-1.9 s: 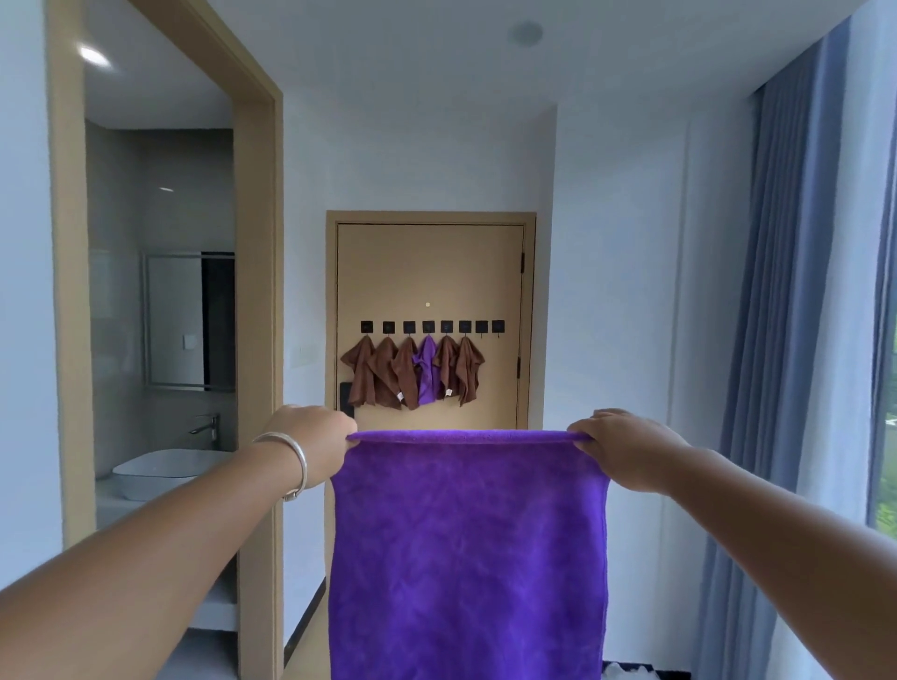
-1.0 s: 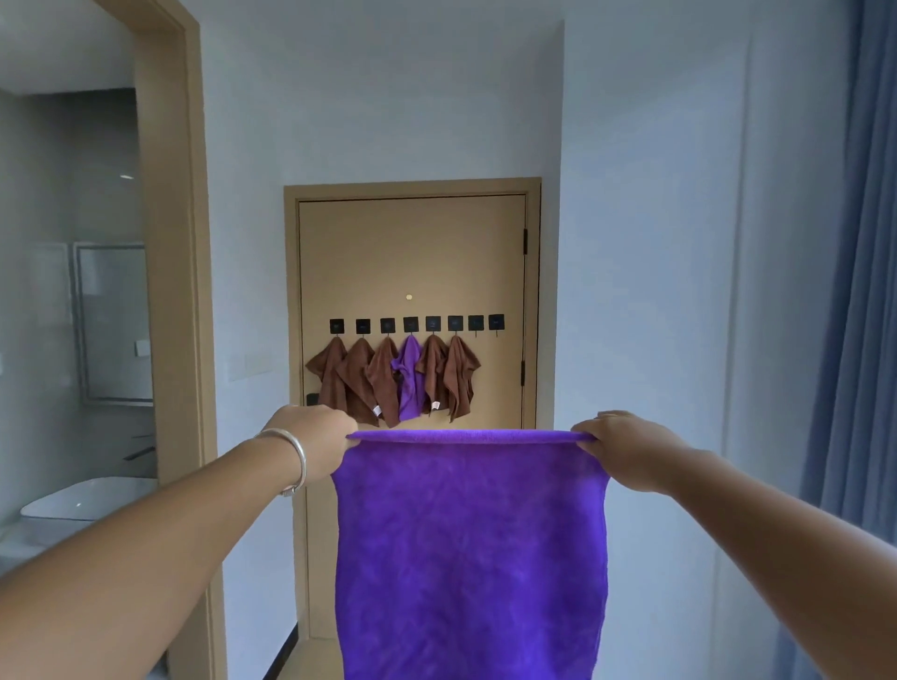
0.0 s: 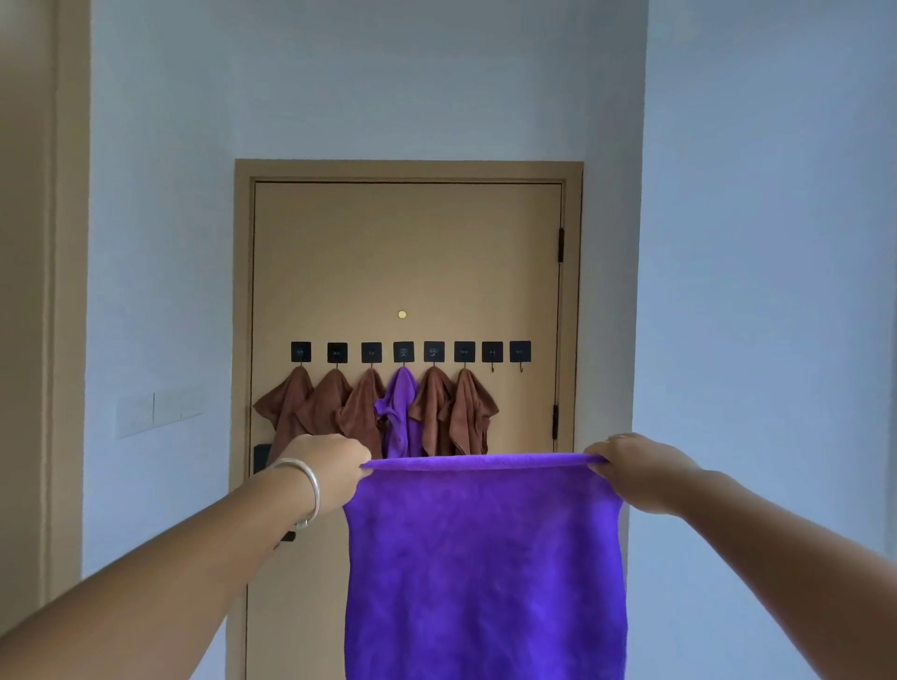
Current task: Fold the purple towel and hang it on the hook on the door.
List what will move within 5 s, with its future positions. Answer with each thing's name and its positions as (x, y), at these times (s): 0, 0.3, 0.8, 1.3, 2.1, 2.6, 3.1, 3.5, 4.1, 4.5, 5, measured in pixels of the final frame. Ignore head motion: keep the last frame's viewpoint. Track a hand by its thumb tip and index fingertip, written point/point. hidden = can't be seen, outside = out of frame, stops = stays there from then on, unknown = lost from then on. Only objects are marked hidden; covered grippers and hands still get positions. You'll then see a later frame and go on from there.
purple towel: (485, 572) (489, 492) (497, 462) (487, 413) (489, 404) (488, 417) (498, 419) (492, 424) (492, 424) hidden hidden
left hand: (366, 460)/(351, 477) (396, 416)/(389, 430) (425, 402)/(423, 412) (436, 372)/(453, 372) (461, 374)/(472, 364) (479, 392)/(481, 392) (488, 389)/(483, 389) (501, 386)/(503, 366) (563, 402)/(571, 371) (670, 451)/(692, 404) outside
right hand: (589, 451)/(590, 470) (565, 416)/(570, 431) (554, 400)/(555, 409) (544, 366)/(530, 373) (514, 371)/(506, 360) (505, 394)/(498, 386) (507, 405)/(504, 395) (535, 396)/(538, 381) (591, 414)/(602, 390) (727, 489)/(762, 446) unknown

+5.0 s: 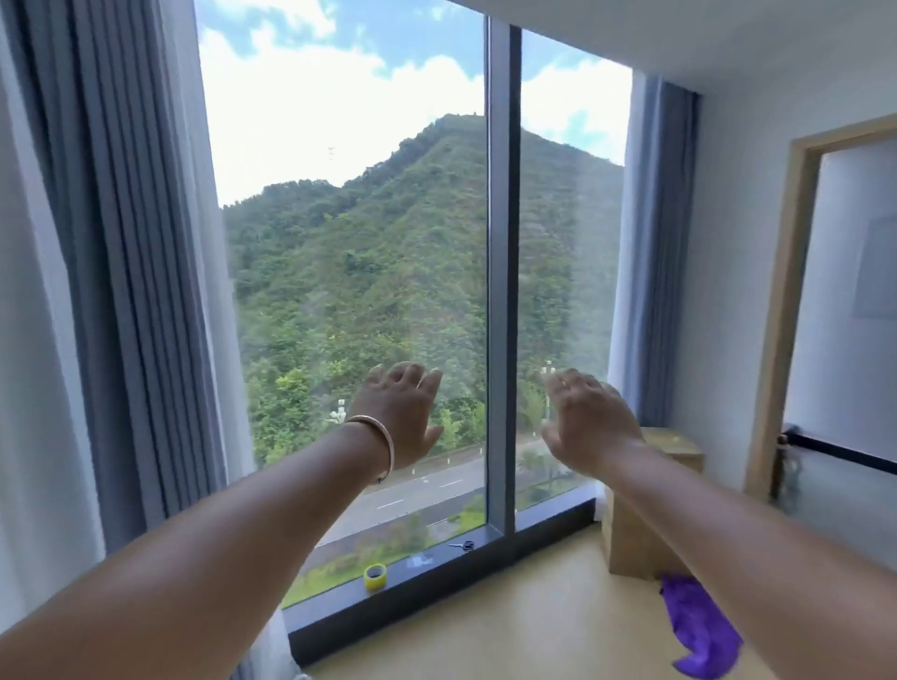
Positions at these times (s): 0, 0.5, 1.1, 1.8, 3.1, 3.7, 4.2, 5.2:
left hand: (447, 421)/(440, 360) (772, 450)/(764, 389) outside outside outside (759, 422)/(740, 408) (741, 519)/(722, 515) (695, 654)/(684, 655)
right hand: (541, 417)/(541, 375) outside outside outside outside (813, 423)/(798, 411) (768, 504)/(750, 498) (705, 624)/(693, 618)

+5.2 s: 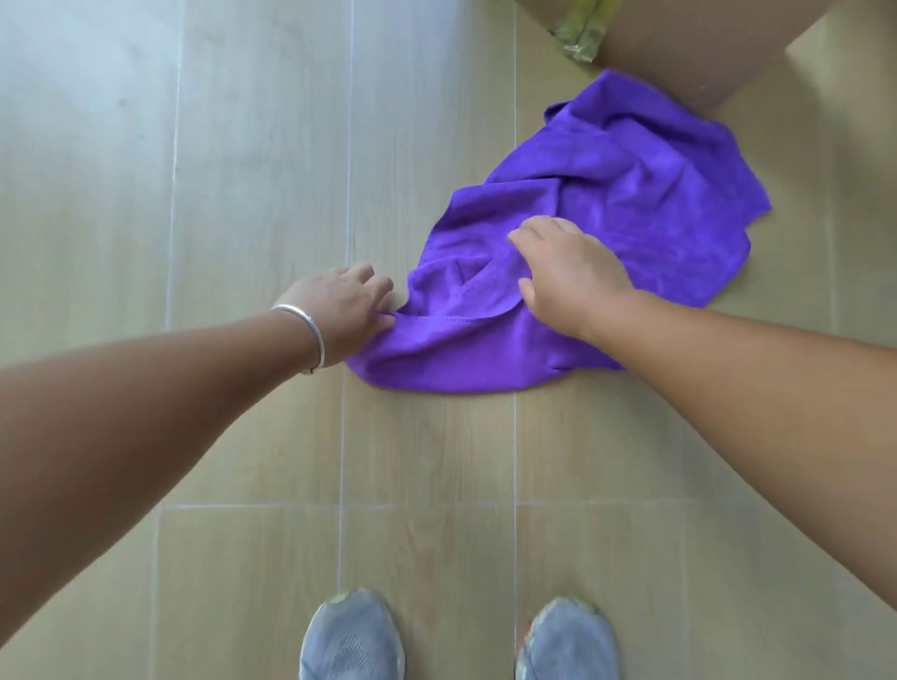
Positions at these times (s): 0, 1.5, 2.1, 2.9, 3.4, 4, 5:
purple towel: (582, 231) hidden hidden (115, 566) (227, 477) (227, 477) hidden

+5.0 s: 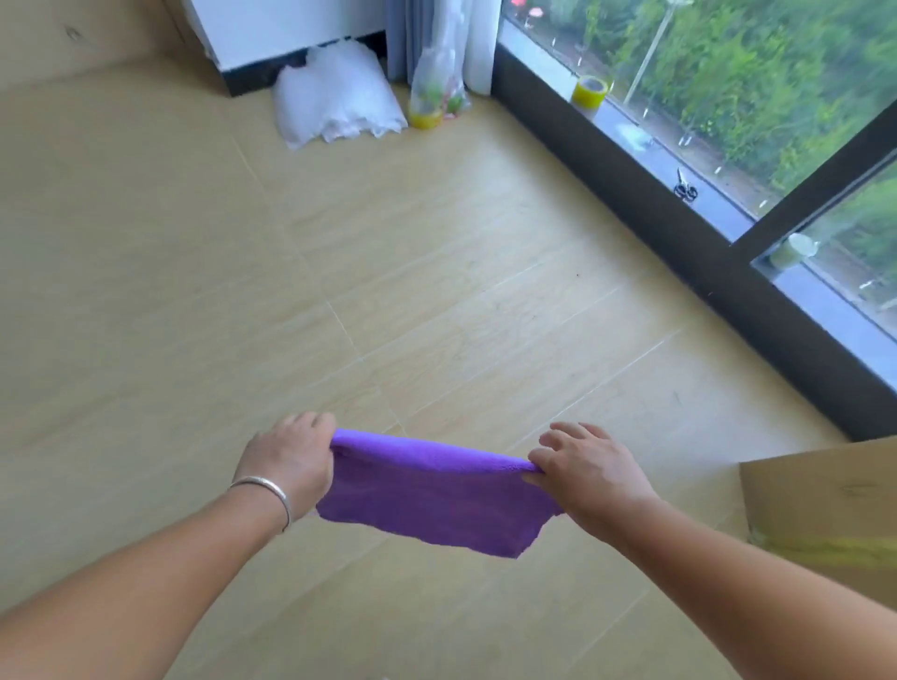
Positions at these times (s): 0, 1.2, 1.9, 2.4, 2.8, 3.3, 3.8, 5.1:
purple towel: (435, 491) hidden hidden hidden hidden hidden outside outside

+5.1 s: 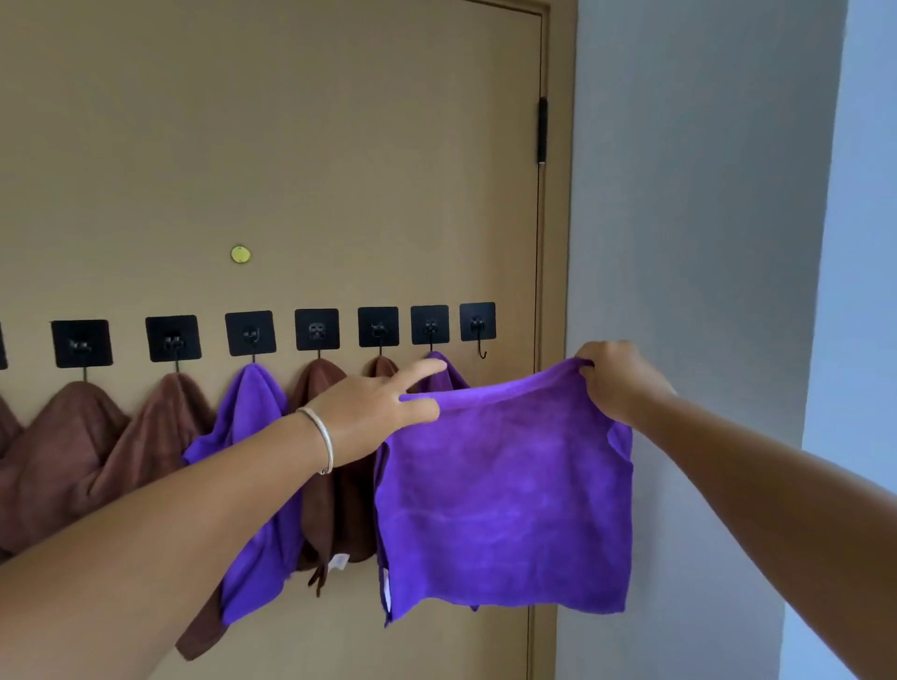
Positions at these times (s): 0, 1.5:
purple towel: (507, 498) (502, 443)
left hand: (404, 420)/(435, 408) (469, 422)/(477, 385)
right hand: (592, 361)/(582, 367) (500, 397)/(494, 385)

